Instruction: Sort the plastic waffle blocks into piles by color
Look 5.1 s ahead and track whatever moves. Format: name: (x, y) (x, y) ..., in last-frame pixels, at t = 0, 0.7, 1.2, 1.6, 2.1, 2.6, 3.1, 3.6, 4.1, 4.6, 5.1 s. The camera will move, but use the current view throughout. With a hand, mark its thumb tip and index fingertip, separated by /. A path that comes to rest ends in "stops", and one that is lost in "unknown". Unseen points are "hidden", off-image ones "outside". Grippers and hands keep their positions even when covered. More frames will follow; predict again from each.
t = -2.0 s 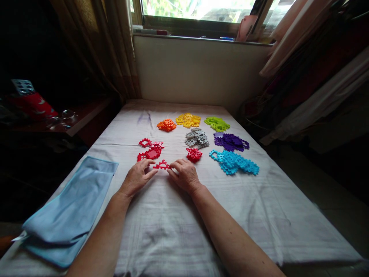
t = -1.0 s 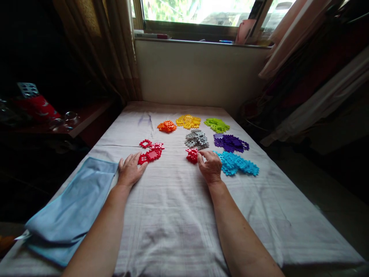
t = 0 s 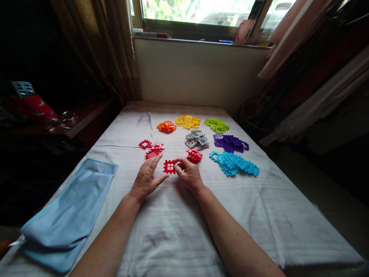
red square window block: (170, 166) (187, 166) stops
red solid square block: (152, 155) (152, 156) (150, 160) (176, 157) (182, 158) (182, 158) (182, 158) (182, 158) (182, 158) hidden hidden
red square block with round hole: hidden hidden (156, 154) (156, 154) (156, 154) (156, 154) (156, 154) (156, 154) (156, 155) (177, 154) (182, 156)
left hand: (166, 173)/(162, 155) (151, 166)/(151, 158) (150, 165)/(149, 166) (175, 162)/(175, 163) (167, 153)/(167, 149) (153, 151)/(152, 148) (160, 151)/(159, 151) (175, 157)/(173, 156) (157, 159)/(152, 152) (177, 159)/(173, 152) (168, 152)/(165, 145)
right hand: (176, 167)/(173, 163) (198, 155)/(196, 154) (204, 154)/(202, 154) stops

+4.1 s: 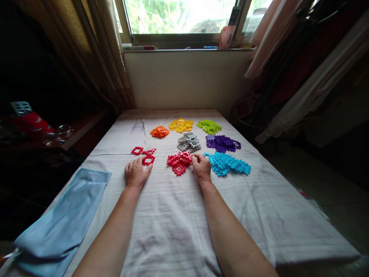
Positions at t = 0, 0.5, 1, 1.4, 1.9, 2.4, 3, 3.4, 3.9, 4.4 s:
red square block with round hole: (148, 160) (169, 158) (173, 160) (173, 160) (173, 160) (173, 160) hidden hidden hidden hidden
red triangular waffle block: (150, 152) (150, 152) (150, 152) (151, 152) (167, 157) (166, 157) (166, 157) (166, 157) (166, 157) hidden
red square frame block: (137, 151) (137, 151) (137, 151) (137, 151) (137, 151) (138, 151) (171, 153) (170, 154) (170, 154) hidden
pile of light blue blocks: (228, 164) (228, 164) (228, 164) (228, 164) (228, 164) (228, 164) (228, 164) (228, 164) (206, 161) (164, 156)
left hand: (150, 164)/(145, 158) (169, 163)/(164, 156) (160, 156)/(158, 150) (151, 156)/(150, 151) (169, 159)/(167, 153) (139, 155)/(137, 153) (172, 156)/(171, 154) (151, 157)/(151, 155) (151, 156)/(151, 153) (157, 160)/(149, 149)
right hand: (193, 156)/(191, 157) (193, 156)/(190, 157) (193, 156)/(191, 157) (193, 155)/(191, 157) (193, 155)/(191, 157) (193, 155)/(191, 157) (193, 155)/(191, 157) (215, 150)/(213, 149) (210, 152)/(211, 152) (168, 144)/(169, 140)

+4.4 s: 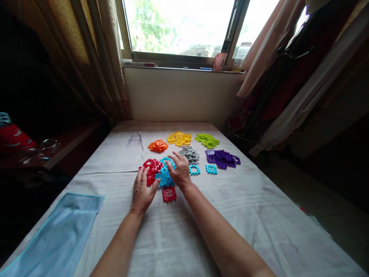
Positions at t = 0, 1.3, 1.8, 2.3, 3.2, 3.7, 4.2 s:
pile of purple blocks: (223, 159) (223, 159) (223, 159) (223, 159) (182, 182) (177, 195) (177, 195)
pile of lime green blocks: (207, 141) (206, 140) (185, 144) (171, 152) hidden hidden hidden
pile of yellow blocks: (179, 138) (179, 138) (179, 138) (173, 141) (164, 155) (162, 154) (158, 154)
pile of orange blocks: (157, 146) (157, 146) (157, 146) (157, 146) (149, 160) (145, 157) (130, 156)
left hand: (158, 180)/(148, 167) (155, 171)/(150, 163) (151, 170)/(148, 163) (151, 169)/(145, 161) (150, 166)/(140, 158) (158, 169)/(149, 158) (159, 158)/(152, 147)
right hand: (170, 161)/(170, 156) (208, 132)/(208, 132) (184, 140)/(182, 142) (172, 133)/(176, 133) (184, 151)/(182, 150) (169, 153)/(172, 149) (153, 149)/(151, 152)

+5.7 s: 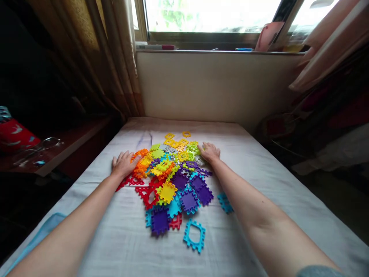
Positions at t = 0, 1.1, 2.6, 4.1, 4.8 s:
left hand: (138, 157)/(134, 154) (175, 203)/(172, 181) (164, 204)/(152, 180) (176, 237)/(178, 213) (142, 214)/(144, 203)
right hand: (198, 146)/(201, 144) (178, 198)/(173, 194) (196, 167)/(193, 161) (209, 200)/(207, 190) (220, 227)/(213, 213)

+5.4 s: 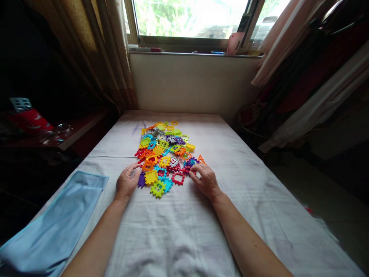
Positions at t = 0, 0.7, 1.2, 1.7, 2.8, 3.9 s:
red triangular waffle block: (186, 170) (186, 171) (218, 161) (218, 164) stops
red square frame block: (178, 178) (178, 178) (178, 178) (178, 178) (186, 167) (217, 164)
left hand: (139, 170)/(141, 166) (140, 170)/(142, 168) (140, 170)/(142, 168) (141, 171)/(143, 168) (154, 181)/(156, 173) (154, 182)/(154, 179)
right hand: (191, 171)/(190, 173) (186, 175)/(183, 174) (220, 162)/(220, 161) (186, 171)/(190, 159) (187, 172)/(187, 164) (167, 167)/(167, 163)

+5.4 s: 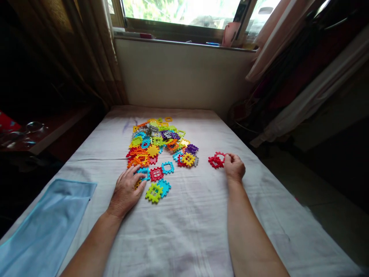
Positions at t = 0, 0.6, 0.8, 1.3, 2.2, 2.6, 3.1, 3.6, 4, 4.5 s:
red square frame block: hidden hidden hidden hidden (183, 160) (190, 158) (212, 158) stops
red square window block: (156, 174) (156, 174) (156, 174) (156, 174) (156, 174) (156, 174) (156, 174) (156, 174) (156, 171) (179, 155)
yellow square window block: (189, 159) (189, 159) (190, 159) (173, 158) (165, 161) stops
right hand: (227, 156)/(225, 156) (191, 159)/(194, 152) (187, 163)/(190, 156) (178, 160)/(178, 150) (185, 163)/(186, 156) (195, 156)/(194, 157) (220, 153)/(221, 151) (158, 179)/(155, 174) (155, 178)/(154, 166) (180, 154)/(180, 154)

